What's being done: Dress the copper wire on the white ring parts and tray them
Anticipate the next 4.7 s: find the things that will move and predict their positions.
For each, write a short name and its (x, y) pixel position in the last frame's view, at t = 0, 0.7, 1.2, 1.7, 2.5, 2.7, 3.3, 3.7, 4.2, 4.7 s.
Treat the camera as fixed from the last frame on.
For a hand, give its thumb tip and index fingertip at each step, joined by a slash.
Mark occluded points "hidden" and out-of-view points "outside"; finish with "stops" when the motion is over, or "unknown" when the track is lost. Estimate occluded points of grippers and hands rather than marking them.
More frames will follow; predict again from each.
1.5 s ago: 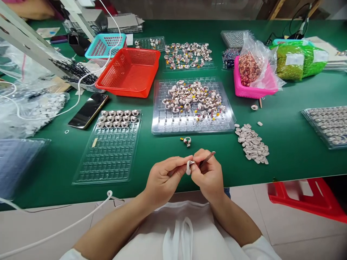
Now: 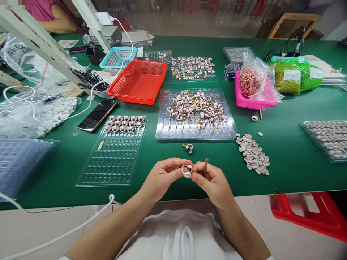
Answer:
white ring part with copper wire: (187, 171) (192, 175) (193, 180) (190, 182) (191, 176) (190, 176) (186, 171) (186, 173) (186, 173) (187, 170)
metal tweezers: (205, 168) (210, 170) (211, 173) (208, 176) (208, 168) (206, 169) (193, 194) (196, 198) (189, 200) (236, 200)
left hand: (188, 169)/(190, 164) (187, 173)/(196, 168) (188, 178)/(199, 174) (189, 181)/(194, 178) (189, 178)/(192, 171) (189, 177)/(190, 170) (188, 170)/(188, 168) (187, 172)/(188, 169) (189, 171)/(188, 170) (190, 170)/(189, 171)
right hand: (192, 173)/(191, 177) (194, 174)/(195, 177) (195, 178)/(199, 180) (194, 183)/(194, 181) (193, 174)/(194, 173) (191, 174)/(192, 172) (193, 179)/(188, 172) (194, 180)/(188, 177) (192, 182)/(187, 177) (218, 186)/(216, 180)

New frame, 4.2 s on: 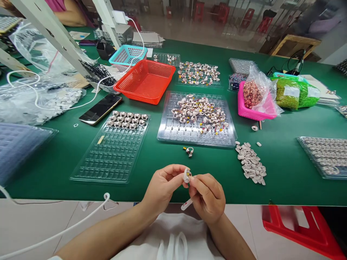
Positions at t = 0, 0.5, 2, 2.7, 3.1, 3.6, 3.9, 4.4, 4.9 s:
white ring part with copper wire: (187, 176) (188, 173) (190, 171) (184, 169) (185, 170) (187, 173) (188, 177) (188, 181) (189, 182)
metal tweezers: (188, 203) (234, 207) (208, 181) (189, 190) (188, 192) (209, 189) (208, 177) (207, 181) (208, 186)
small white oval cap: hidden hidden (198, 177) hidden hidden (196, 182) (194, 180) (191, 181) hidden
left hand: (190, 174)/(189, 173) (191, 173)/(190, 174) (194, 171)/(192, 171) (186, 167)/(185, 165) (189, 167)/(187, 167) (191, 173)/(189, 172) (190, 175)/(189, 175) (192, 178)/(191, 177) (189, 180)/(191, 177)
right hand: (192, 185)/(188, 180) (217, 191)/(216, 185) (200, 180)/(197, 176) (191, 187)/(187, 171) (193, 189)/(187, 174) (197, 186)/(197, 177) (195, 182)/(196, 181) (194, 183)/(191, 181) (194, 184)/(194, 180)

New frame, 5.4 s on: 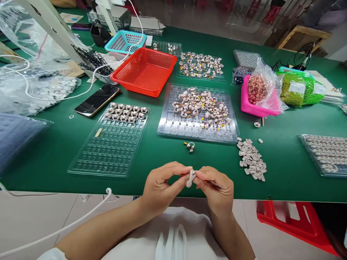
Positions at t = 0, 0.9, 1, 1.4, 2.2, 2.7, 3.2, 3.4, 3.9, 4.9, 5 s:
white ring part with copper wire: (190, 178) (195, 180) (196, 180) (191, 183) (201, 184) (196, 194) (190, 181) (193, 180) (191, 183) (190, 182) (187, 182)
metal tweezers: (210, 184) (211, 171) (211, 172) (208, 181) (214, 185) (217, 203) (203, 190) (199, 184) (197, 192) (200, 196) (200, 187)
left hand: (189, 177)/(195, 173) (187, 181)/(202, 175) (190, 181)/(202, 177) (186, 182)/(199, 178) (198, 192)/(194, 165) (198, 207)/(208, 179) (198, 198)/(202, 174) (190, 180)/(194, 181) (197, 177)/(190, 183) (188, 193)/(196, 173) (179, 189)/(193, 172)
right hand: (194, 181)/(197, 176) (196, 178)/(193, 173) (195, 178)/(193, 173) (193, 180)/(189, 177) (194, 184)/(190, 177) (193, 193)/(186, 189) (192, 179)/(185, 178) (196, 177)/(190, 167) (193, 182)/(189, 171) (190, 185)/(186, 175) (186, 182)/(181, 170)

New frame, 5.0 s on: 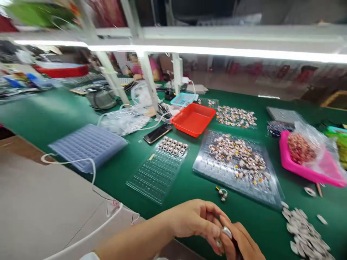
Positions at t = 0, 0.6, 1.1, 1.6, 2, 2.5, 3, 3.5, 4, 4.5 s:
white ring part with copper wire: (224, 235) (175, 152) (178, 153) stops
white ring part with yellow tab: (223, 194) (223, 194) (223, 194) (220, 196) (228, 217) (227, 225) (229, 231) (229, 225) stops
metal tweezers: (237, 251) (250, 245) (259, 240) (225, 195) (245, 218) (239, 220) (242, 231) (242, 241) (241, 239) (241, 244)
left hand: (219, 239)/(229, 226) (178, 153)/(180, 154) (180, 162)/(185, 163) (210, 205)/(215, 190) (225, 224)/(229, 218) (223, 220)/(228, 215) (225, 222)/(233, 219) (227, 223)/(236, 223) (227, 226)/(227, 221) (225, 228)/(225, 227)

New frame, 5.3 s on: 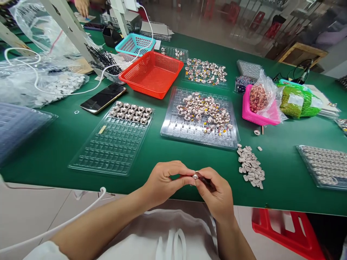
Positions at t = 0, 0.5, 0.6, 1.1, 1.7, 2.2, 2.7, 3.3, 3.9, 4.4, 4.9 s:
white ring part with yellow tab: (195, 176) (194, 179) (195, 178) (196, 177) (192, 179) (190, 190) (190, 185) (194, 186) (193, 175) stops
metal tweezers: (207, 183) (210, 185) (214, 187) (216, 184) (209, 188) (207, 193) (208, 189) (205, 200) (204, 179) (210, 170) (204, 178)
left hand: (197, 180)/(198, 179) (194, 181)/(198, 177) (194, 180)/(197, 176) (194, 179)/(198, 175) (191, 181)/(197, 179) (191, 193)/(191, 187) (191, 193)/(197, 178) (196, 184)/(193, 175) (196, 178)/(196, 173) (196, 175)/(196, 173) (199, 177)/(195, 174)
right hand: (196, 181)/(194, 178) (197, 182)/(195, 180) (197, 181)/(195, 178) (197, 179)/(197, 176) (195, 183)/(192, 179) (192, 190)/(188, 192) (194, 186)/(189, 184) (205, 183)/(194, 181) (198, 181)/(197, 180) (199, 178)/(196, 180) (196, 179)/(196, 180)

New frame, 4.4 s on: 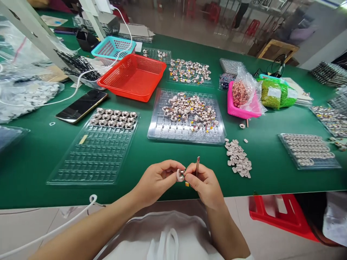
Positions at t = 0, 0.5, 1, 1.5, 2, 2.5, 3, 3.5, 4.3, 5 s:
metal tweezers: (197, 167) (192, 176) (191, 178) (190, 179) (190, 172) (192, 166) (188, 169) (187, 168) (186, 187) (183, 197)
left hand: (184, 173)/(185, 172) (187, 174)/(183, 172) (185, 175)/(181, 172) (182, 179)/(184, 174) (184, 175)/(181, 172) (183, 178)/(183, 172) (179, 178)/(182, 177) (180, 179)/(182, 178) (180, 180)/(179, 176) (179, 182)/(180, 176)
right hand: (186, 175)/(185, 178) (185, 177)/(184, 179) (184, 178)/(180, 179) (184, 179)/(180, 179) (185, 176)/(185, 180) (183, 173)/(185, 175) (182, 174)/(182, 178) (181, 174)/(180, 179) (186, 182)/(178, 184) (187, 184)/(177, 184)

